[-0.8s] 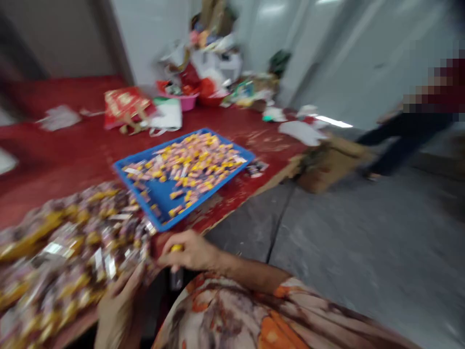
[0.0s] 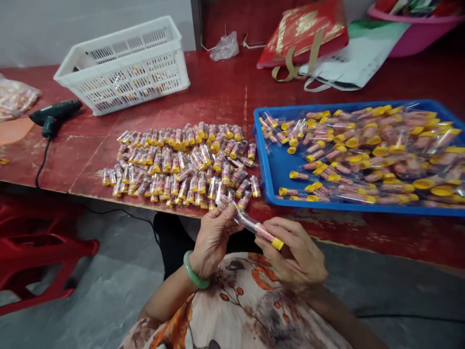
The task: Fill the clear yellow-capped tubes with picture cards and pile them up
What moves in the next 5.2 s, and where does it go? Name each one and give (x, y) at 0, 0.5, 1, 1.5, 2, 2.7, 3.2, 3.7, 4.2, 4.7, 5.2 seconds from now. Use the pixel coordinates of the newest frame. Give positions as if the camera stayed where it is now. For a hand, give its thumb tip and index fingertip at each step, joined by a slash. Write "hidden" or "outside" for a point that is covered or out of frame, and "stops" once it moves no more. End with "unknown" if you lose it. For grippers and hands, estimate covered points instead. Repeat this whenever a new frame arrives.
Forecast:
clear tube with yellow cap: (262, 232) (254, 226) (249, 221) (245, 224) (230, 224) (228, 222) (228, 226) (233, 232) (232, 233) (234, 234) (229, 227)
printed picture card sleeve: (227, 207) (220, 205) (215, 210) (214, 213) (217, 215) (226, 219) (226, 220) (230, 225) (230, 227) (231, 228) (227, 223)
left hand: (235, 204)/(235, 208) (226, 207)/(229, 212) (222, 210)/(224, 213) (221, 213)/(221, 216) (230, 222)/(229, 219) (239, 236)/(240, 226) (224, 220)/(237, 229) (233, 229)/(240, 235) (236, 237)/(241, 237) (237, 239)/(241, 238) (234, 237)/(238, 237)
right hand: (262, 239)/(267, 228) (252, 231)/(256, 222) (251, 226)/(251, 217) (245, 229)/(246, 221) (232, 240)/(234, 220) (238, 232)/(236, 226) (236, 236)/(234, 227) (245, 240)/(239, 231) (245, 242)/(237, 235) stops

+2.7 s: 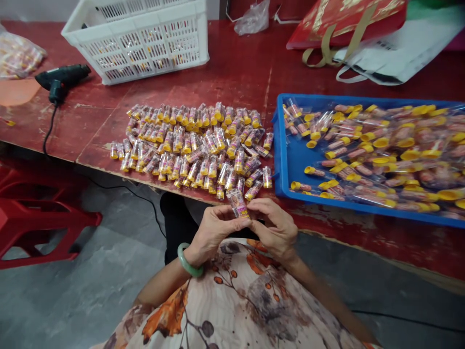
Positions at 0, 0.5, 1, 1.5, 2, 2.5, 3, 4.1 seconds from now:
clear tube with yellow cap: (239, 207) (240, 210) (245, 216) (244, 216) (245, 218) (241, 211) (238, 195) hidden
printed picture card sleeve: (238, 203) (237, 204) (242, 209) (242, 211) (243, 212) (239, 207) (238, 193) hidden
left hand: (252, 221)/(251, 212) (237, 203)/(248, 214) (246, 213)/(251, 220) (249, 221)/(252, 222) (249, 223)/(252, 223) (246, 220)/(249, 222) (248, 216)/(247, 207) (238, 205)/(234, 196)
right hand: (248, 217)/(248, 211) (246, 221)/(246, 212) (254, 225)/(252, 215) (255, 227)/(251, 219) (255, 230)/(249, 221) (254, 228)/(247, 221) (237, 199)/(237, 188) (444, 145)/(430, 148)

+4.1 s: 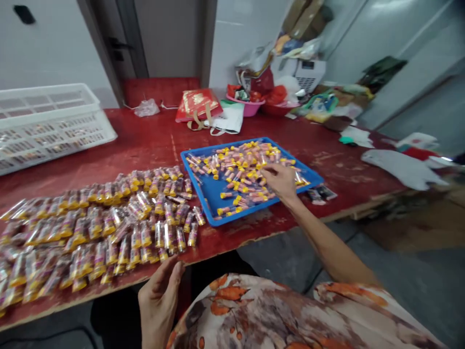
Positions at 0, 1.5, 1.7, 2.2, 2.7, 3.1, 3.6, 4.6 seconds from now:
small stack of picture cards: hidden (292, 212) (289, 212) (290, 212) (293, 210) (313, 213) (283, 218) (250, 219)
left hand: (181, 268)/(177, 258) (282, 230)/(275, 233) (279, 225)/(276, 228) (282, 222)/(281, 225) (293, 226)/(293, 221) (284, 220)/(291, 216) (276, 204)/(301, 216) (254, 216)/(261, 210)
right hand: (261, 169)/(259, 170) (294, 218)/(292, 218) (297, 220)/(292, 214) (298, 217)/(289, 217) (300, 214)/(294, 218) (329, 214)/(326, 218) (299, 241)/(286, 240) (257, 221)/(254, 223)

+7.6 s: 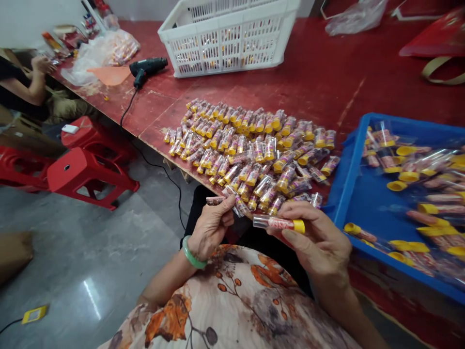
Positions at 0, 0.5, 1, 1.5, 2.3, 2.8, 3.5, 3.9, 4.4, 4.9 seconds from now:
small stack of picture cards: (217, 201) (201, 211) (182, 222) (202, 206) (207, 206) (216, 204) (247, 210) (257, 220) (251, 216) (250, 220)
clear tube with yellow cap: (279, 224) (253, 232) (229, 239) (239, 230) (245, 232) (257, 232) (274, 225) (283, 230) (275, 223) (273, 225)
printed picture card sleeve: (234, 199) (219, 209) (202, 221) (218, 198) (224, 201) (234, 204) (270, 210) (282, 223) (274, 215) (272, 216)

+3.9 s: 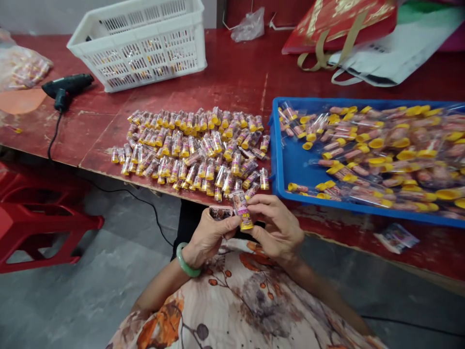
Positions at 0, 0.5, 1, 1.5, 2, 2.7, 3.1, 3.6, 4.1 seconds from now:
small stack of picture cards: (221, 212) (215, 210) (216, 215) (212, 213) (202, 209) (178, 206) (192, 199) (222, 197) (216, 195)
clear tube with yellow cap: (243, 212) (235, 209) (234, 212) (229, 208) (217, 208) (223, 116) hidden hidden hidden
printed picture card sleeve: (240, 207) (233, 202) (231, 204) (227, 203) (216, 205) (222, 113) hidden hidden hidden
printed picture card sleeve: hidden hidden hidden hidden hidden hidden hidden (240, 205) (234, 197)
left hand: (243, 218)/(236, 223) (237, 214)/(228, 223) (237, 218)/(229, 230) (232, 214)/(226, 225) (218, 214)/(214, 223) (182, 200)/(188, 196) (204, 194)/(208, 197) (240, 197)/(237, 193) (236, 196)/(230, 194)
right hand: (250, 220)/(248, 209) (246, 220)/(238, 209) (246, 222)/(236, 212) (241, 220)/(230, 212) (226, 218)/(209, 194) (216, 123)/(214, 105) (292, 130)/(291, 128) (293, 185)/(295, 184) (296, 184)/(295, 173)

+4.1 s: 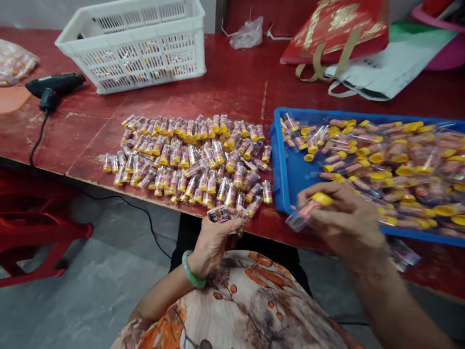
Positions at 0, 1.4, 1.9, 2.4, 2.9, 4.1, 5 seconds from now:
small stack of picture cards: (221, 214) (198, 230) (198, 233) (195, 233) (195, 234) (209, 241) (190, 240)
clear tube with yellow cap: (309, 210) (240, 258) (231, 252) (226, 243) (220, 247) (230, 240) (208, 240)
printed picture card sleeve: (240, 217) (215, 230) (214, 229) (208, 222) (213, 226) (226, 230) (208, 232)
left hand: (243, 217)/(235, 213) (209, 216)/(209, 214) (208, 220)/(208, 216) (207, 225)/(209, 221) (213, 232)/(210, 224) (231, 245)/(230, 235) (208, 248)/(214, 232)
right hand: (311, 209)/(308, 195) (243, 264)/(241, 271) (237, 263)/(236, 272) (228, 252)/(227, 252) (235, 258)/(223, 252) (242, 249)/(236, 249) (219, 242)/(198, 221)

